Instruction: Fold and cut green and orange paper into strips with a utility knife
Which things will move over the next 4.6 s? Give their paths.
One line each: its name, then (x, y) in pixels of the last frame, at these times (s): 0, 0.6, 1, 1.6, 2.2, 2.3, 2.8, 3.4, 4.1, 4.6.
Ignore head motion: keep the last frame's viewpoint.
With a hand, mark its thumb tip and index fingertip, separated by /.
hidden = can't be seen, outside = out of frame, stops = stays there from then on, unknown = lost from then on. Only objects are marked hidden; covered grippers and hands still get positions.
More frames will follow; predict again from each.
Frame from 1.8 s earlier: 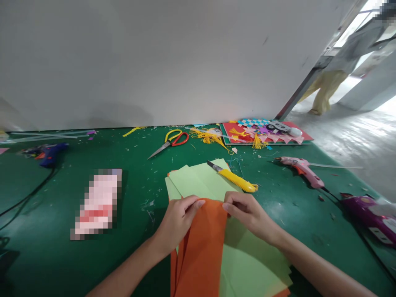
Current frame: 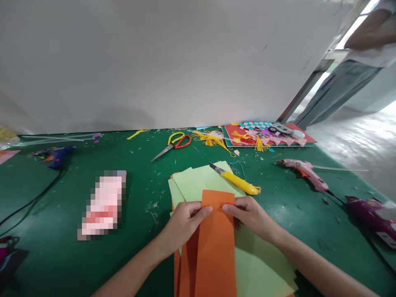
orange paper strip: (216, 245) (214, 246) (210, 246) (220, 239) (232, 231) (233, 231) (216, 216) (216, 216) (221, 224) (204, 204)
right hand: (221, 205)/(232, 223) (221, 206)/(232, 221) (220, 209)/(234, 223) (234, 188)/(228, 196) (240, 190)/(219, 190) (237, 193)/(220, 188) (228, 209)/(221, 211) (235, 232)/(221, 213) (238, 202)/(232, 201) (230, 214)/(235, 222)

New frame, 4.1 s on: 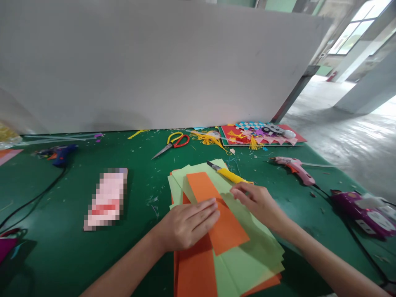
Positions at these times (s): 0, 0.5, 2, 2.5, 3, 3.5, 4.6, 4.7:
orange paper strip: (215, 210) (200, 193) (215, 244) (210, 243) (207, 214) (205, 195) stops
left hand: (207, 223)/(220, 214) (193, 196)/(194, 217) (210, 207)/(194, 220) (208, 203)/(188, 215) unknown
right hand: (230, 193)/(226, 193) (222, 200)/(226, 207) (215, 202)/(224, 213) (218, 198)/(228, 214) (237, 173)/(227, 178) (221, 192)/(210, 192) (231, 233)/(211, 194) (227, 222)/(212, 189)

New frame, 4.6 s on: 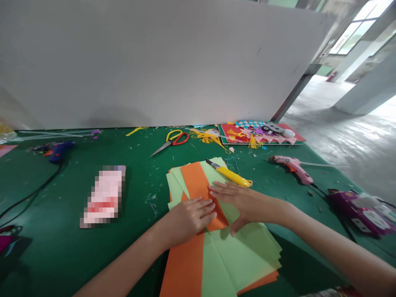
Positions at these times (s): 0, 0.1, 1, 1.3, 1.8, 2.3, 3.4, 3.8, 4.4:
orange paper strip: (202, 193) (203, 192) (206, 193) (198, 182) (218, 226) (216, 236) (211, 242) stops
left hand: (206, 220)/(216, 215) (207, 220)/(217, 215) (200, 188)/(191, 206) (196, 185)/(199, 197) (200, 185)/(204, 185) (205, 195)/(200, 202) (201, 198)/(203, 185) (197, 201)/(202, 180) (197, 201)/(204, 181)
right hand: (229, 232)/(209, 192) (225, 220)/(210, 187) unknown

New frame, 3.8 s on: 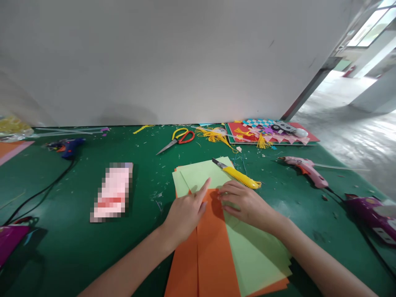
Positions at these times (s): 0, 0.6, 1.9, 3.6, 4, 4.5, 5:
orange paper strip: (215, 244) (215, 242) (216, 245) (168, 192) (167, 189) stops
orange paper strip: (184, 260) (184, 260) (184, 260) (188, 256) (191, 242) (191, 251) (193, 252)
notched green paper piece: (196, 179) (196, 179) (196, 179) (196, 179) (196, 179) (196, 179) (200, 193)
left hand: (204, 201)/(209, 180) (204, 201)/(211, 181) (201, 204)/(210, 183) (156, 162)/(158, 155) stops
right hand: (225, 205)/(218, 204) (226, 245)/(215, 202) (216, 183)/(213, 187) (183, 289)/(181, 268) (185, 289)/(174, 273) outside/(178, 293) unknown

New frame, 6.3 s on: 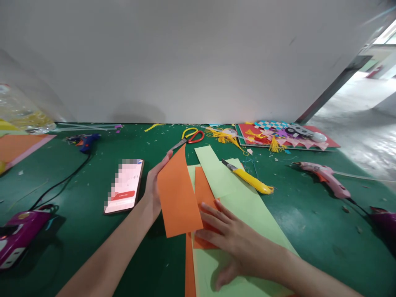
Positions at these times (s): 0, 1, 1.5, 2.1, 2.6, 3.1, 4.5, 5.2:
orange paper strip: (179, 195) (201, 214) (191, 208) (184, 194) (201, 198) (206, 226) stops
orange paper strip: (205, 208) (211, 223) (211, 223) (211, 223) hidden hidden hidden hidden
notched green paper piece: (215, 177) (217, 178) (217, 177) (215, 174) (243, 165) (207, 171) (211, 175) (213, 176)
yellow utility knife: (249, 178) (249, 178) (249, 178) (249, 178) (249, 178) (249, 178) (257, 200) (264, 224)
left hand: (170, 157)/(177, 154) (198, 174)/(198, 168) (192, 164)/(194, 157) (183, 155)/(183, 154) (194, 167)/(193, 161) (220, 204)/(224, 179) (221, 203)/(226, 190) (225, 210)/(232, 191)
right hand: (216, 288)/(195, 234) (216, 210)/(214, 197) (218, 202)/(213, 194) (221, 195)/(214, 195) (249, 169)/(250, 167) (224, 191)/(225, 191) (269, 205)/(257, 190) (279, 233)/(263, 216)

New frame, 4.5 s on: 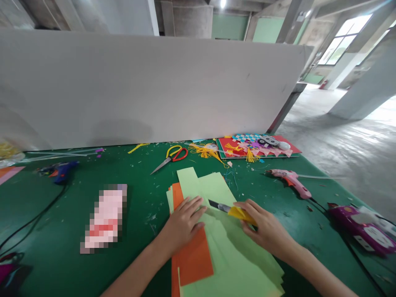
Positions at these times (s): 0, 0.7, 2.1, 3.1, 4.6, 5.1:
notched green paper piece: (196, 194) (199, 195) (198, 195) (198, 195) (201, 208) (202, 211)
yellow utility knife: (238, 213) (247, 236) (241, 245) (238, 232) (240, 236) (237, 230)
left hand: (204, 223)/(208, 208) (208, 228)/(214, 209) (204, 221)/(212, 210) (205, 222)/(213, 210) (213, 241)/(212, 225) (214, 245)/(212, 219)
right hand: (245, 218)/(234, 205) (256, 243)/(242, 229) (249, 257)/(236, 242) (243, 237)/(231, 226) (244, 243)/(231, 230) (240, 235)/(228, 224)

